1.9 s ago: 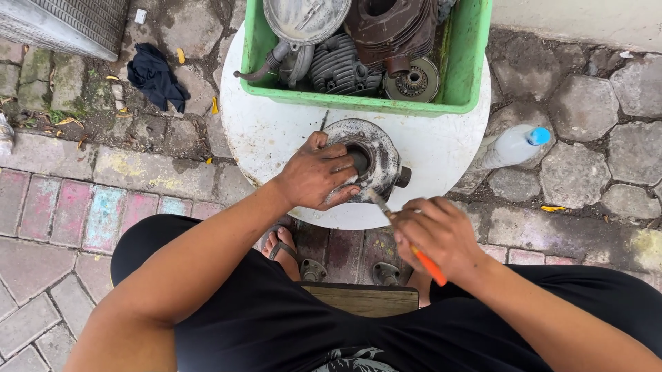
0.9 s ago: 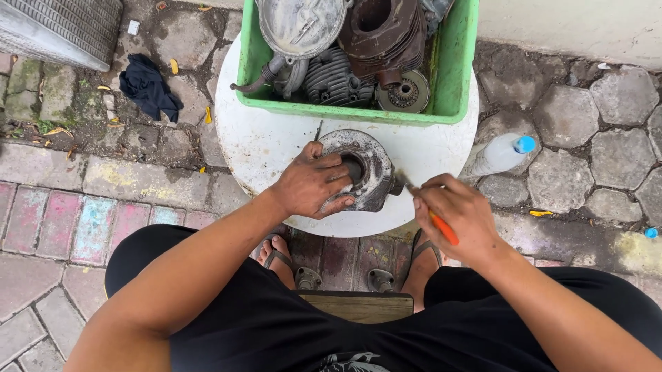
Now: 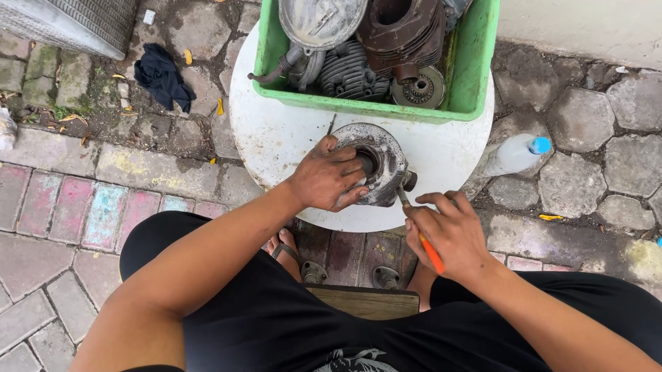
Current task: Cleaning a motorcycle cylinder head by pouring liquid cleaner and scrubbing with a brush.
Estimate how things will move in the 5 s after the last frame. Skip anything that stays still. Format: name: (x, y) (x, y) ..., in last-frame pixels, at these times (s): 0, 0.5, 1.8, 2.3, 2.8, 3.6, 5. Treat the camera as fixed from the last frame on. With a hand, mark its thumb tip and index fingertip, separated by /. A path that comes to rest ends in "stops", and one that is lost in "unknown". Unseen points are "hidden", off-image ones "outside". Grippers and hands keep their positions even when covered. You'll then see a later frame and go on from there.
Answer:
orange-handled brush: (420, 230) (397, 250) (420, 184) (360, 165) (342, 169) (355, 174) (335, 165)
left hand: (365, 188)/(356, 177) (372, 189)/(361, 179) (336, 211)/(328, 179) (292, 161)/(283, 136) (291, 162)/(288, 134) (282, 161)/(276, 140) (289, 161)/(282, 143)
right hand: (405, 229)/(406, 225) (386, 248)/(388, 242) (403, 187)/(408, 188) (344, 148)/(350, 170) (321, 163)/(331, 176) (330, 172)/(339, 188) (310, 158)/(314, 169)

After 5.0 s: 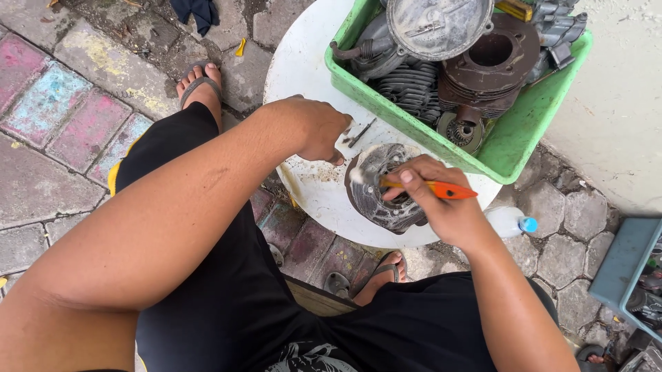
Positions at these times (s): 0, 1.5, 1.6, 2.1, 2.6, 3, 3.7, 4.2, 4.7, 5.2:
orange-handled brush: (419, 187) (497, 150) (484, 145) (502, 189) (453, 263) (450, 268) (428, 273) (434, 263) (482, 183) (501, 209)
left hand: (342, 153)/(337, 130) (354, 161)/(350, 128) (354, 160)/(351, 129) (354, 158)/(349, 127) (344, 163)/(335, 135) (340, 158)/(331, 132) (354, 157)/(345, 134) (350, 160)/(342, 132) (348, 158)/(342, 130) (345, 160)/(331, 141)
right hand: (401, 171)/(388, 180) (495, 127)/(469, 141) (484, 124)/(458, 138) (486, 172)/(472, 176) (445, 258)/(439, 246) (440, 256)/(433, 255) (427, 256)/(427, 259) (433, 245)/(428, 246) (476, 165)/(458, 180) (485, 200)/(471, 213)

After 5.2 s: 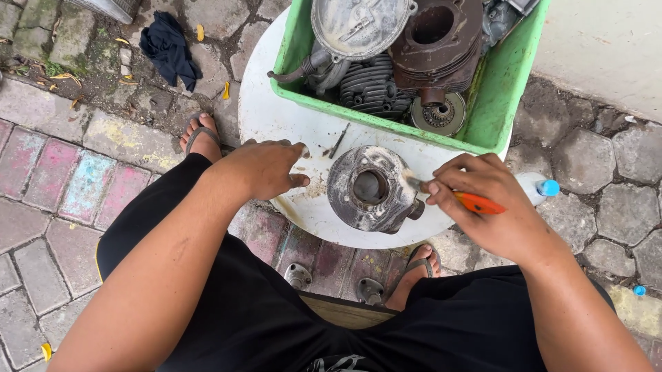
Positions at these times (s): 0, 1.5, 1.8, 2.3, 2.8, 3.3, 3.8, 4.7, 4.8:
orange-handled brush: (455, 196) (375, 211) (373, 207) (368, 224) (359, 220) (450, 197) (455, 207) (470, 243) (455, 251)
left hand: (307, 181)/(294, 165) (304, 180)/(300, 154) (303, 181)/(299, 155) (304, 182)/(301, 155) (303, 181)/(301, 156) (305, 181)/(298, 159) (313, 181)/(308, 155) (328, 165)/(322, 149) (328, 165)/(322, 149)
right hand: (434, 192)/(429, 206) (357, 204)/(353, 207) (356, 202)/(355, 204) (341, 219)/(348, 224) (332, 221)/(357, 235) (422, 190)/(423, 217) (434, 198)/(433, 211) (456, 242)/(451, 239) (444, 251)/(442, 249)

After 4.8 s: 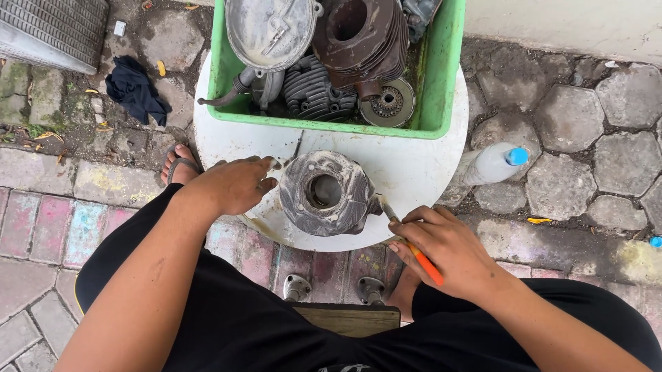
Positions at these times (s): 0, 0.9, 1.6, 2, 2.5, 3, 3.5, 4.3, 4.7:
round finned metal cylinder head: (327, 193) (327, 193) (327, 193) (327, 193) (327, 193) (327, 193) (329, 213) stops
orange-handled brush: (410, 241) (390, 258) (436, 194) (422, 185) (422, 184) (416, 191) (426, 214) (399, 257) (417, 236)
left hand: (274, 177)/(272, 161) (265, 183)/(262, 165) (266, 186)/(263, 165) (267, 185)/(264, 165) (261, 189)/(257, 168) (369, 222)/(328, 154) (317, 260)/(343, 201) (316, 269)/(345, 201) (324, 265)/(342, 193)
right hand: (398, 243)/(398, 240) (375, 251)/(378, 243) (428, 177)/(412, 194) (405, 168)/(405, 189) (403, 172)/(393, 190) (395, 179)/(392, 195) (403, 201)/(403, 222) (387, 251)/(383, 261) (399, 227)/(394, 241)

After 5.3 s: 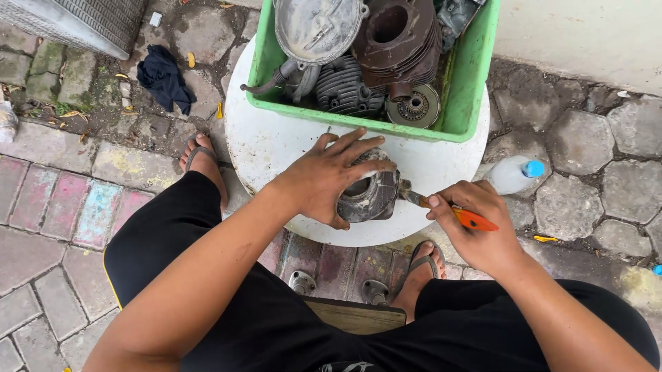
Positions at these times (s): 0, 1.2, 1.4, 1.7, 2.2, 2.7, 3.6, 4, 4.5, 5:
orange-handled brush: (448, 212) (392, 265) (415, 246) (458, 198) (419, 252) (418, 254) (409, 267) (397, 282) (402, 277) (431, 246)
left hand: (342, 233)/(388, 167) (343, 229)/(380, 166) (351, 233)/(378, 167) (378, 236)/(363, 164) (349, 242)/(362, 164) (345, 243)/(380, 175) (339, 237)/(375, 166) (336, 235)/(374, 168) (342, 238)/(373, 169) (371, 252)/(403, 196)
right hand: (433, 200)/(432, 216) (387, 258)/(386, 258) (407, 236)/(403, 237) (448, 192)/(433, 201) (411, 239)/(404, 253) (416, 237)/(401, 253) (399, 259)/(390, 263) (387, 273)/(387, 273) (383, 266)/(383, 259) (413, 247)/(409, 240)

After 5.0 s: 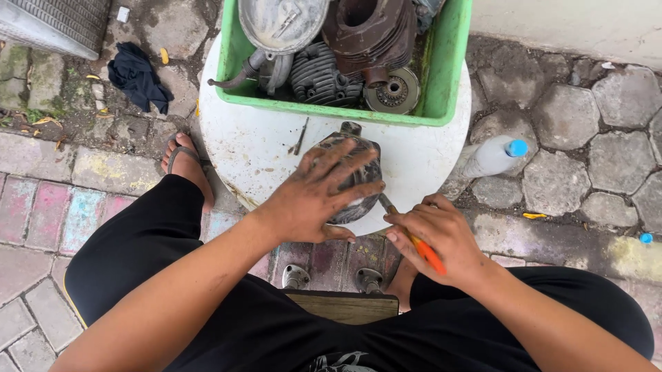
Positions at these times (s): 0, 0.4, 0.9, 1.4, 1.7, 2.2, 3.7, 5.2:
orange-handled brush: (412, 234) (436, 168) (356, 108) (283, 85) (226, 112) (78, 75) (418, 184) (411, 190)
plastic bottle with blue cap: (492, 157) (492, 157) (504, 155) outside outside outside (459, 235) (448, 242)
left hand: (353, 244)/(381, 185) (400, 188)/(390, 177) (344, 161)/(332, 149) (292, 151)/(287, 151) (239, 174)/(246, 167) (133, 139)/(180, 143) (463, 254)/(451, 218) (459, 256)/(443, 235)
right hand: (394, 236)/(390, 229) (489, 172)/(506, 137) (481, 159)/(536, 147) outside outside (599, 145)/outside (477, 193)/(469, 191) (453, 189)/(458, 228)

